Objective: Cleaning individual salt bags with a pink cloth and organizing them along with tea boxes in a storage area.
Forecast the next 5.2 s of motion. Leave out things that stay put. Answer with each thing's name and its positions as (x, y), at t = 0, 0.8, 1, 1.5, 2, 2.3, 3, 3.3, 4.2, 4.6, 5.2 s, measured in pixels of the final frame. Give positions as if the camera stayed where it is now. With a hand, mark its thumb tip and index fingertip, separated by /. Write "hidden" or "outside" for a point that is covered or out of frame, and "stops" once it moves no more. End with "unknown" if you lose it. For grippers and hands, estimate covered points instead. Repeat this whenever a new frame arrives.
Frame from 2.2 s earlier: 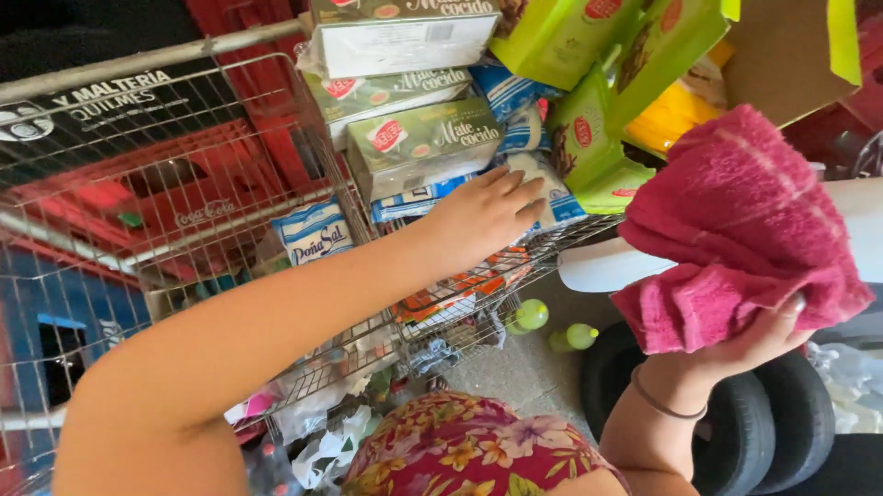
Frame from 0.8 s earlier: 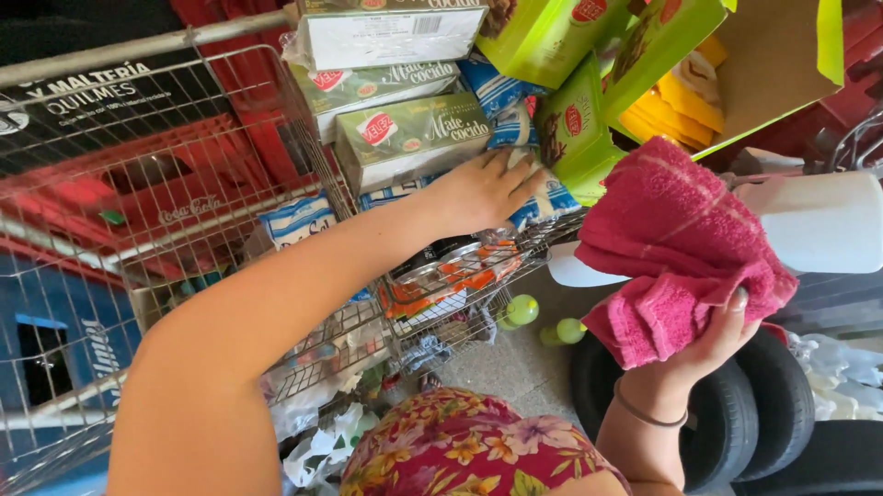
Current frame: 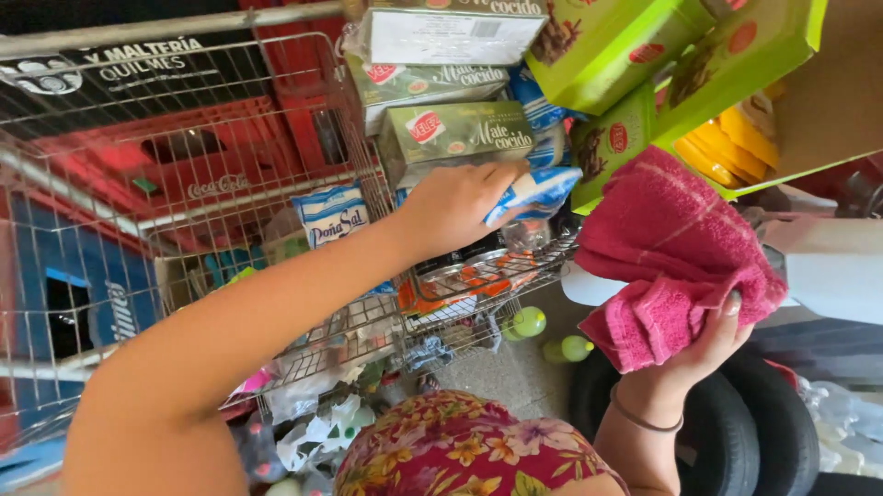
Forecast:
pink cloth: (676, 255) (472, 154) (312, 120) (251, 50) (207, 91) (259, 108) (211, 191) (229, 263) (159, 151) (156, 275) (289, 110)
blue and white salt bag: (535, 194) (253, 139) (197, 132) (166, 126) (227, 226) (255, 206) (169, 174) (98, 162) (126, 146) (138, 139) (224, 182)
left hand: (524, 210)/(522, 172) (164, 109)/(204, 120) (90, 124)/(148, 112) (20, 137)/(164, 102) (152, 113)/(228, 121) (196, 126)/(276, 136) (105, 151)/(129, 154) (0, 160)/(31, 137) (175, 147)/(174, 123) (44, 138)/(70, 128) (154, 143)/(176, 131)
right hand: (728, 302)/(742, 270) (512, 184)/(536, 136) (320, 170)/(315, 53) (274, 149)/(221, 99) (271, 209)/(241, 169) (309, 165)/(227, 70) (237, 260)/(191, 167) (249, 305)/(204, 246) (225, 261)/(169, 205) (253, 352)/(194, 330) (323, 117)/(316, 68)

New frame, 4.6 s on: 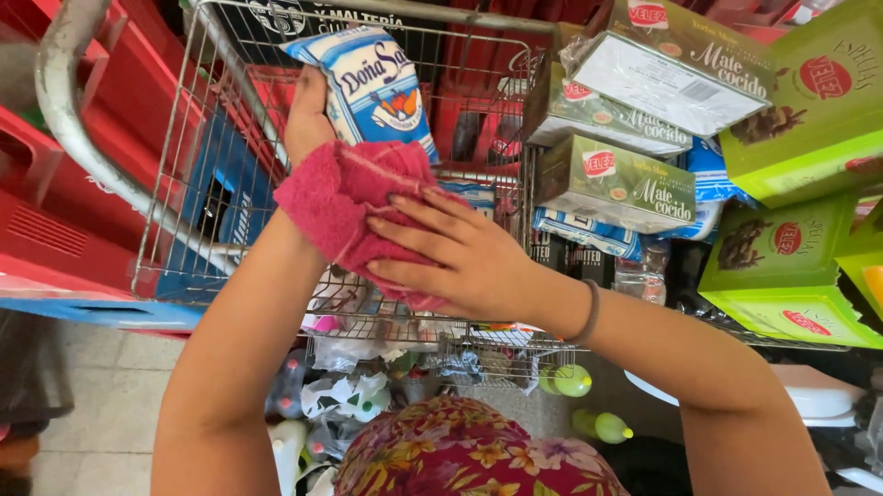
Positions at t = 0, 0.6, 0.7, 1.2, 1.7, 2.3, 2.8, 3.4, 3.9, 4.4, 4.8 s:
pink cloth: (362, 209) (542, 112) (511, 108) (431, 165) (459, 197) (458, 224) (471, 223) (481, 235) (468, 107) (483, 98) (482, 124)
blue and white salt bag: (373, 94) (424, 151) (443, 169) (363, 107) (342, 98) (426, 94) (476, 117) (352, 108) (386, 118) (415, 151) (426, 138)
left hand: (314, 72)/(324, 69) (386, 101)/(403, 96) (417, 112)/(426, 110) (321, 83)/(323, 70) (275, 74)/(279, 58) (316, 59)/(409, 24) (412, 76)/(507, 132) (266, 58)/(331, 9) (330, 56)/(425, 40) (427, 106)/(488, 99) (386, 89)/(453, 75)
right hand: (400, 304)/(374, 265) (564, 127)/(591, 86) (523, 131)/(542, 82) (429, 234)/(432, 173) (466, 214)/(470, 173) (442, 178)/(466, 121) (503, 129)/(536, 188) (458, 200)/(460, 161) (481, 167)/(505, 120) (422, 196)/(445, 98) (462, 158)/(479, 87)

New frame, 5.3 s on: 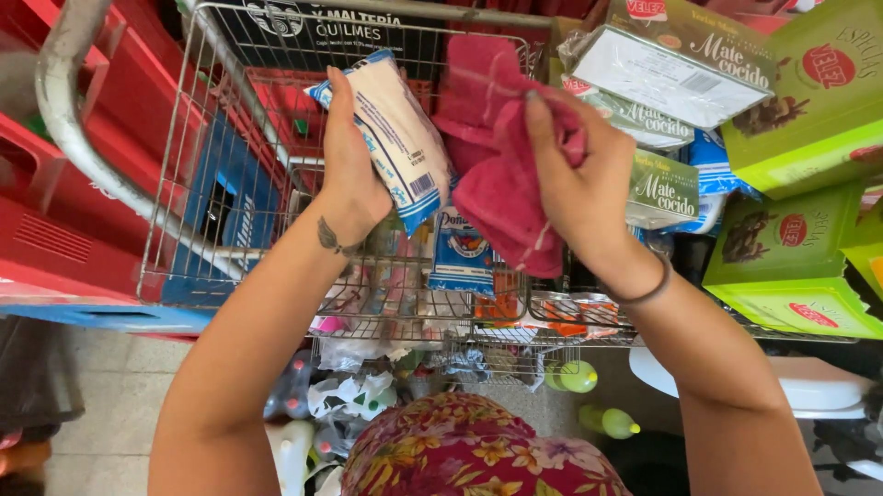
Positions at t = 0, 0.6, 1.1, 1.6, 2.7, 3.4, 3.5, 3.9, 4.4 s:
pink cloth: (504, 152) (441, 119) (413, 152) (449, 220) (432, 134) (603, 241) (662, 254) (651, 282) (691, 275)
blue and white salt bag: (393, 138) (396, 126) (351, 77) (322, 83) (339, 87) (330, 90) (345, 99) (388, 120) (439, 142)
left hand: (331, 75)/(405, 87) (396, 92)/(470, 82) (288, 66)/(381, 73) (221, 57)/(296, 6) (258, 64)/(339, 6) (214, 66)/outside (231, 66)/(326, 2) (300, 67)/(388, 23) (389, 77)/(453, 89)
right hand: (533, 111)/(519, 100) (412, 175)/(416, 90) (407, 240)/(376, 196) (475, 214)/(465, 186) (416, 205)/(411, 158) (608, 261)/(611, 242) (675, 282)/(677, 265) (648, 313)/(637, 282) (441, 226)/(444, 189)

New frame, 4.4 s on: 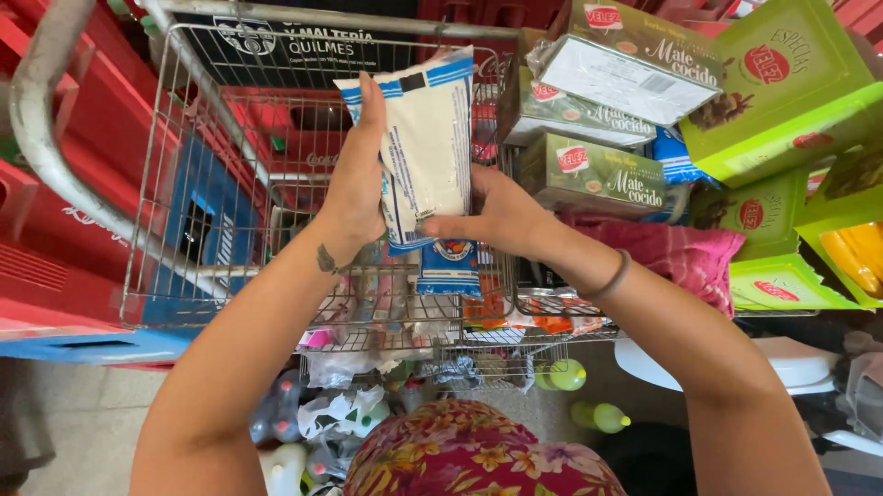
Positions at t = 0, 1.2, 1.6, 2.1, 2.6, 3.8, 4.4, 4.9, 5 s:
blue and white salt bag: (421, 149) (455, 150) (442, 163) (427, 175) (396, 172) (421, 157) (389, 210) (384, 226) (383, 235)
left hand: (371, 89)/(431, 98) (392, 131)/(411, 149) (424, 219)/(437, 190) (398, 190)/(397, 179) (371, 154)/(369, 155) (365, 144)/(359, 140) (385, 169)/(391, 179) (395, 195)/(388, 200) (395, 202)/(387, 210)
right hand: (428, 229)/(428, 194) (522, 108)/(515, 116) (523, 93)/(518, 105) (493, 109)/(484, 118) (453, 138)/(437, 169) (449, 170)/(473, 132) (417, 270)/(394, 264) (488, 266)/(486, 257) (494, 267)/(492, 256)

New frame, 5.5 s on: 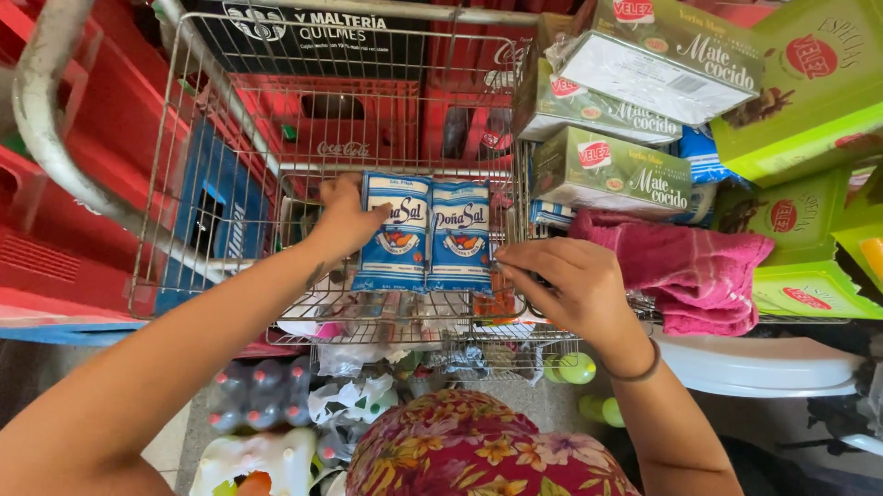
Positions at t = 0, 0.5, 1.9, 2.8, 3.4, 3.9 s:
blue and white salt bag: (392, 231) (394, 230) (403, 204) stops
left hand: (393, 206)/(360, 177) (442, 250)/(436, 198) (494, 234)/(494, 193) (492, 244)/(496, 210) (484, 244)/(490, 212) (483, 239)/(487, 210)
right hand: (501, 268)/(498, 260) (495, 269)/(493, 262) (710, 185)/(723, 213) (699, 204)/(720, 174) (715, 181)/(714, 150) (718, 181)/(737, 124)

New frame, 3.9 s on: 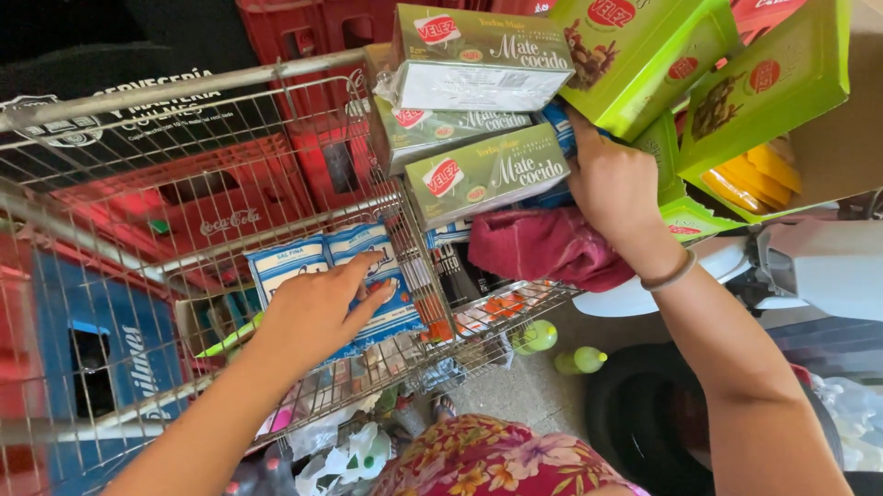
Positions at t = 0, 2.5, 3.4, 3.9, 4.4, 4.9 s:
blue and white salt bag: (557, 131) (650, 177) (724, 192) (661, 176) (332, 244) (212, 255)
right hand: (574, 159)/(569, 106) (691, 204)/(725, 174) (754, 217)/(818, 203) (695, 213)/(763, 183) (423, 291)/(404, 273) (587, 292)/(610, 244)

